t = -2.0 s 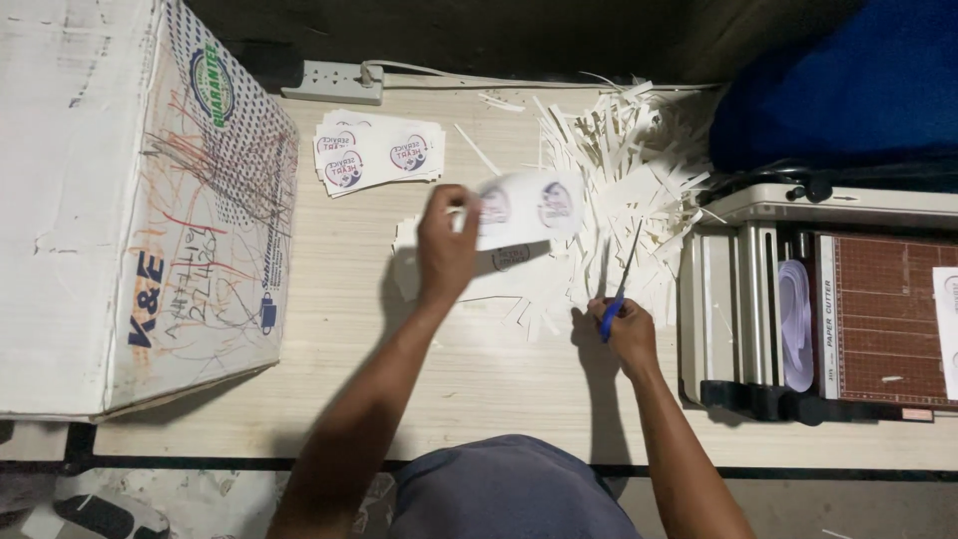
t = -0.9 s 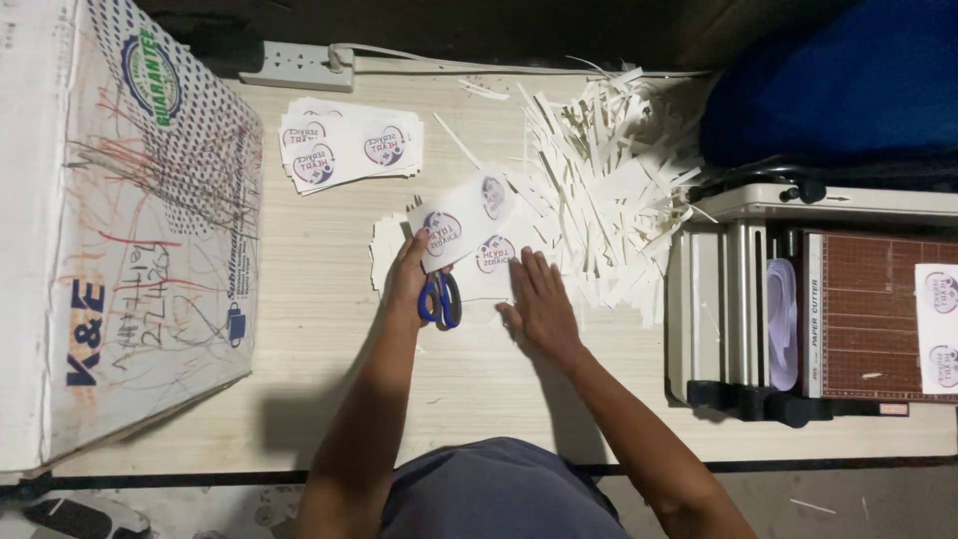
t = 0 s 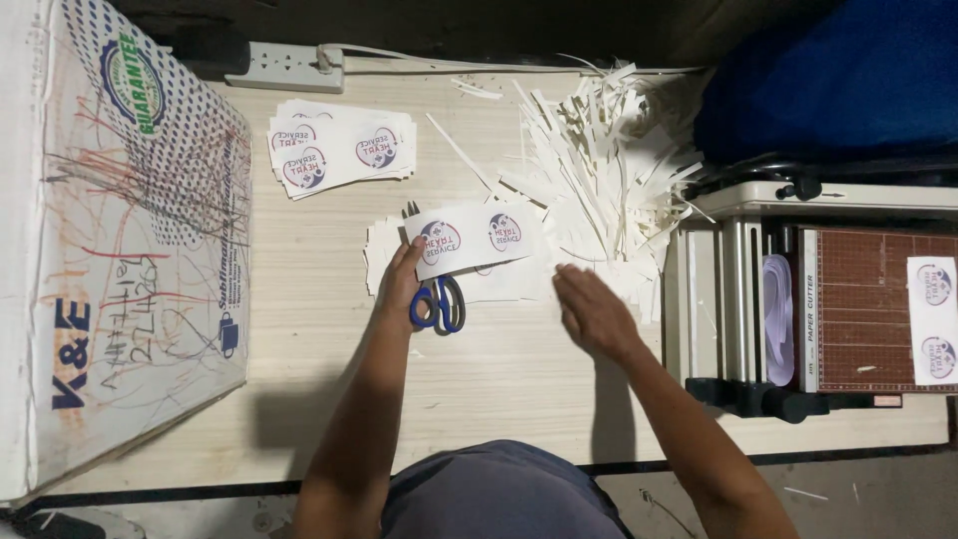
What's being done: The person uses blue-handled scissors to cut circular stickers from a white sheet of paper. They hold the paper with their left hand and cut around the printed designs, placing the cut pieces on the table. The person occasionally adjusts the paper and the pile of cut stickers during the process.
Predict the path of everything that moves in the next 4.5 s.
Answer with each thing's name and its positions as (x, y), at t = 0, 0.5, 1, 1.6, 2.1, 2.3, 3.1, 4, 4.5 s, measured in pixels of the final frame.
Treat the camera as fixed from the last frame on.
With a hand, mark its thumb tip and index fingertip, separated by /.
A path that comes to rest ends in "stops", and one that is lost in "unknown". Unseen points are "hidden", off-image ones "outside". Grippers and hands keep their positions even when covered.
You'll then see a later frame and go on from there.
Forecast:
blue-handled scissors: (430, 280) (430, 286) (427, 284) (429, 287) (428, 285) (414, 284) (417, 281) (410, 286) (455, 295)
white sheet with two round logos: (470, 240) (472, 260) (469, 260) (470, 262) (474, 262) (462, 263) (463, 255) (461, 260) (474, 250)
pile of white paper trimmings: (608, 180) (610, 162) (611, 156) (616, 160) (624, 173) (624, 173) (606, 160) stops
left hand: (419, 238)/(432, 233) (424, 245)/(435, 240) (423, 245)/(432, 236) (425, 247)/(434, 240) (425, 246)/(433, 237) (410, 245)/(419, 236) (422, 267)/(422, 241) (411, 246)/(419, 239) (441, 247)/(455, 236)
right hand: (563, 306)/(555, 276) (502, 187)/(480, 173) (560, 181)/(550, 172) (568, 212)/(565, 187) (534, 269)/(543, 231) (538, 261)/(539, 230) (564, 165)/(609, 99) (565, 265)/(564, 240) (473, 331)/(469, 308)

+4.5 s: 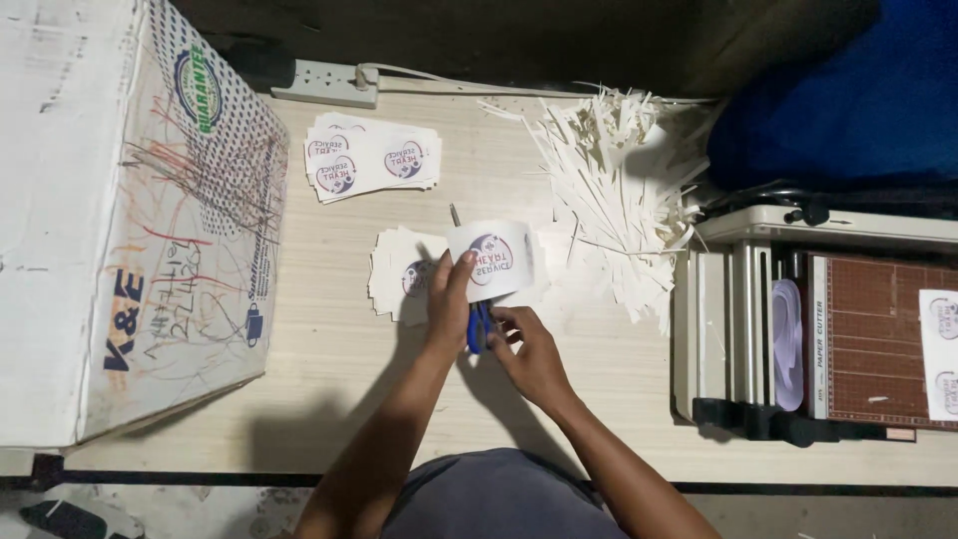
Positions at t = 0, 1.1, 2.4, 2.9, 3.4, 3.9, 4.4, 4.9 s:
blue-handled scissors: (476, 301) (585, 309) (563, 369) (535, 361) (488, 374) (493, 362) (492, 349) (505, 306)
white sheet with two round logos: (495, 259) (482, 312) (464, 371) (400, 340) (392, 283) (400, 283) (399, 278) (423, 253)
left hand: (466, 254)/(478, 246) (426, 300)/(431, 290) (512, 393)/(511, 381) (465, 360)/(468, 353) (459, 298)/(462, 286) (465, 302)/(468, 290) (467, 293)/(474, 283) (487, 277)/(487, 270)
right hand: (491, 335)/(488, 314) (546, 332)/(556, 333) (526, 401)/(534, 386) (498, 397)/(513, 389) (456, 415)/(470, 402) (461, 401)/(474, 396) (467, 385)/(480, 394) (477, 332)/(488, 343)

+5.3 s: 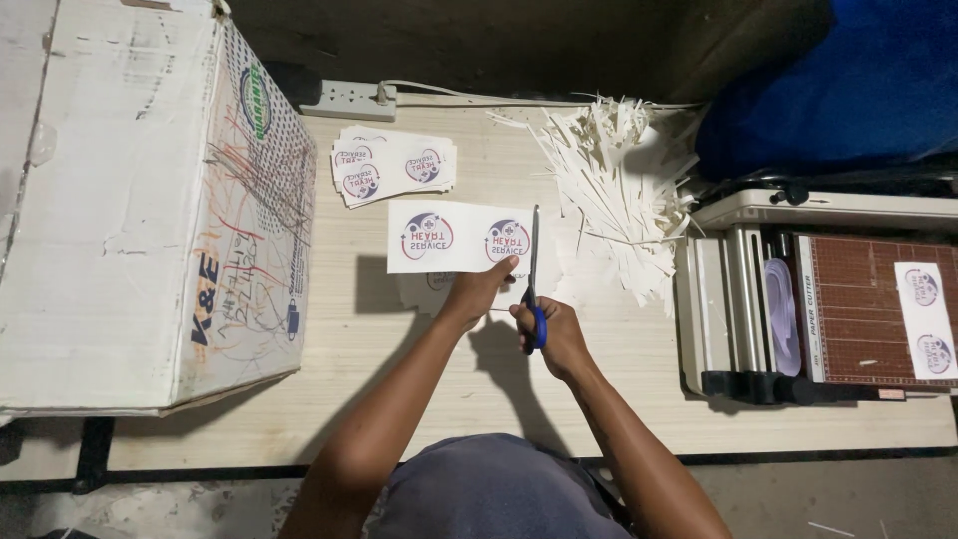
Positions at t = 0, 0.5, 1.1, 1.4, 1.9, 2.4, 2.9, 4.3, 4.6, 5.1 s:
blue-handled scissors: (533, 287) (570, 261) (574, 255) (570, 264) (505, 312) (503, 307) (512, 304) (561, 275) (560, 276) (522, 301)
white sheet with two round logos: (463, 240) (486, 262) (490, 309) (465, 285) (415, 250) (427, 246) (437, 244) (475, 254) (497, 248) (468, 188)
left hand: (515, 261)/(511, 260) (506, 292)/(504, 275) (484, 284)/(498, 276) (506, 314)/(512, 304) (468, 256)/(468, 249) (477, 249)/(477, 243) (486, 251)/(484, 247) (500, 297)/(499, 286) (504, 293)/(505, 282) (476, 249)/(474, 235)
right hand: (513, 306)/(519, 316) (535, 291)/(542, 282) (540, 282)/(549, 275) (528, 284)/(535, 281) (484, 347)/(492, 344) (481, 341)/(491, 346) (488, 334)/(499, 344) (532, 298)/(527, 302) (526, 299)/(534, 300) (500, 333)/(504, 332)

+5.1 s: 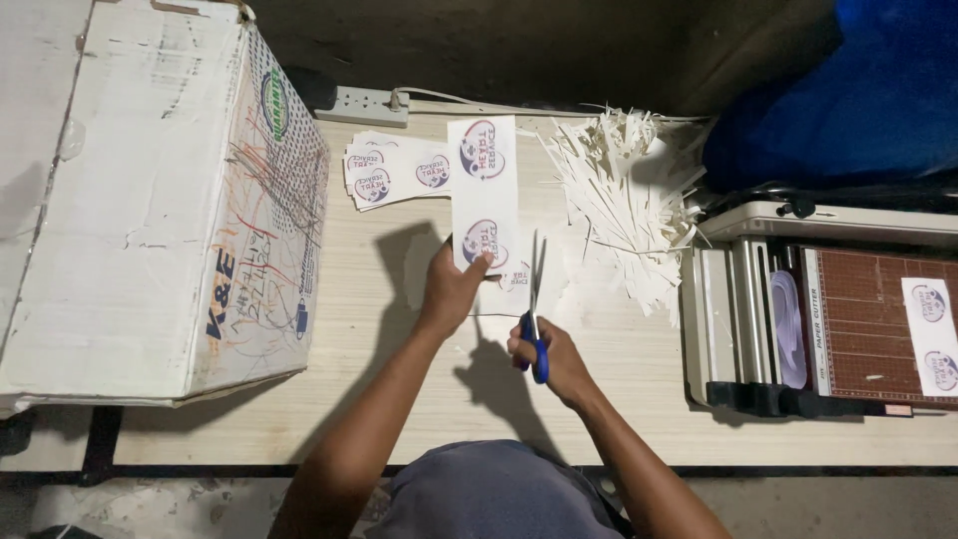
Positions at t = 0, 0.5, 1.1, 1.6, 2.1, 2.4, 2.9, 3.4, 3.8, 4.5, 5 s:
blue-handled scissors: (533, 307) (521, 314) (523, 311) (533, 299) (534, 297) (540, 285) (543, 283) (546, 275) stops
white sheet with two round logos: (484, 195) (490, 191) (493, 192) (507, 210) (506, 213) (512, 223) (516, 228) (517, 236) (519, 242) (520, 249) (522, 253)
left hand: (489, 254)/(487, 240) (494, 251)/(489, 233) (498, 252)/(495, 233) (510, 267)/(507, 255) (511, 270)/(504, 258) (515, 280)/(513, 267) (513, 282)/(515, 268) (516, 293)/(514, 279) (521, 301)/(518, 283) (520, 308)/(519, 291) (521, 309)/(518, 297)
right hand: (511, 338)/(514, 337) (498, 346)/(505, 348) (499, 341)/(511, 352) (507, 327)/(516, 334) (508, 325)/(517, 335) (513, 310)/(520, 320) (515, 304)/(522, 318) (517, 294)/(520, 305) stops

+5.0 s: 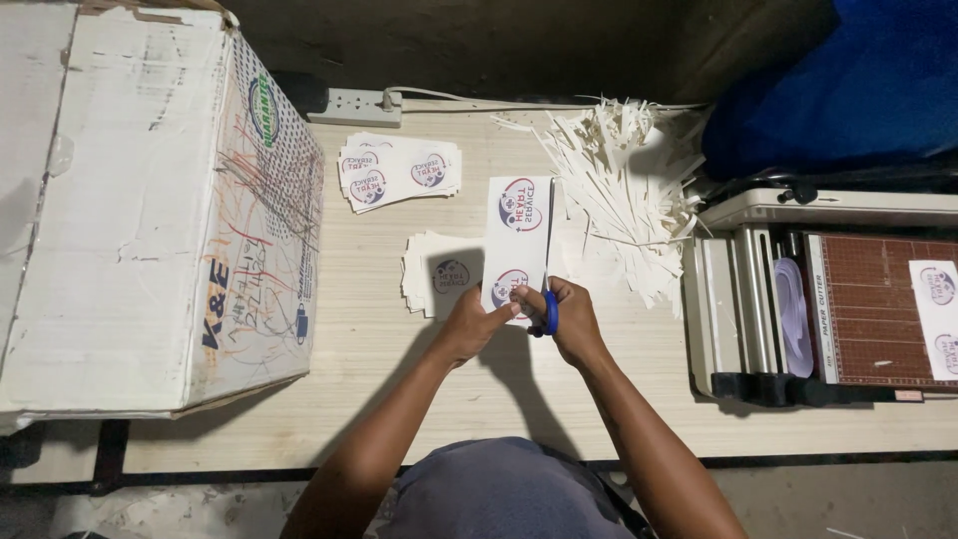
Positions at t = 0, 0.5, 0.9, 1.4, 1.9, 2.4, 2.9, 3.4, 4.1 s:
blue-handled scissors: (546, 265) (556, 265) (614, 235) (560, 262) (580, 245) (512, 305) (516, 296) (517, 294) (527, 288)
white sheet with two round logos: (518, 249) (518, 255) (534, 294) (504, 298) (528, 251) (477, 174) (487, 178) (489, 178) (500, 200)
left hand: (519, 305)/(516, 293) (514, 308)/(513, 288) (499, 335)/(493, 295) (482, 261)/(489, 250) (526, 306)/(526, 296) (485, 235)/(484, 233) (492, 238)/(490, 235) (495, 239)/(493, 235) (507, 262)/(504, 254)
right hand: (518, 288)/(520, 295) (534, 285)/(533, 292) (572, 262)/(584, 246) (536, 289)/(554, 270) (545, 265)/(553, 265) (492, 343)/(501, 341) (491, 330)/(500, 334) (495, 328)/(507, 340) (500, 315)/(510, 325)

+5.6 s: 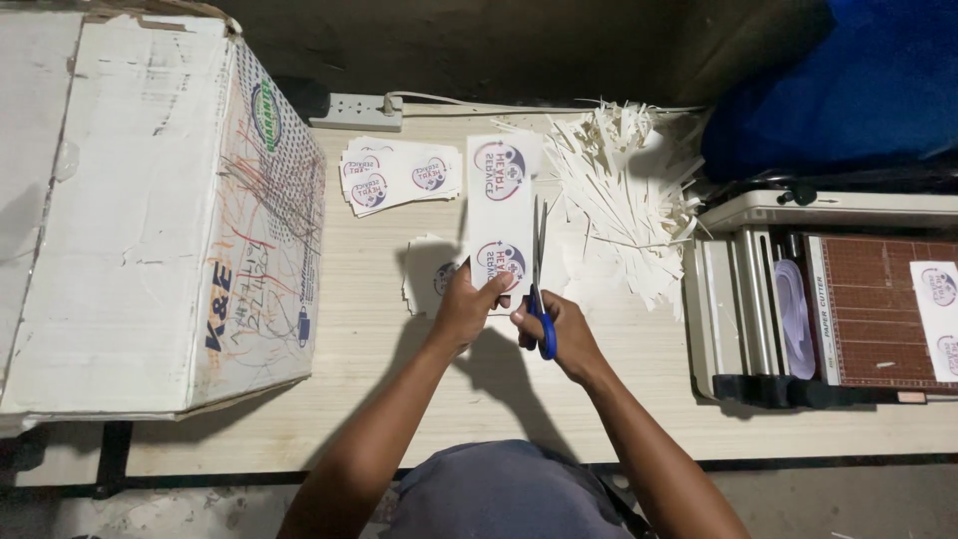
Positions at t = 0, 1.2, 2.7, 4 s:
blue-handled scissors: (537, 286) (557, 264) (585, 266) (570, 284)
white sheet with two round logos: (500, 216) (527, 241) (491, 273) (392, 177)
left hand: (510, 276)/(510, 270) (529, 299)/(526, 286) (446, 286)/(444, 279) (422, 272)/(408, 251)
right hand: (513, 314)/(520, 319) (527, 277)/(525, 284) (551, 284)/(560, 282) (563, 311)/(583, 309)

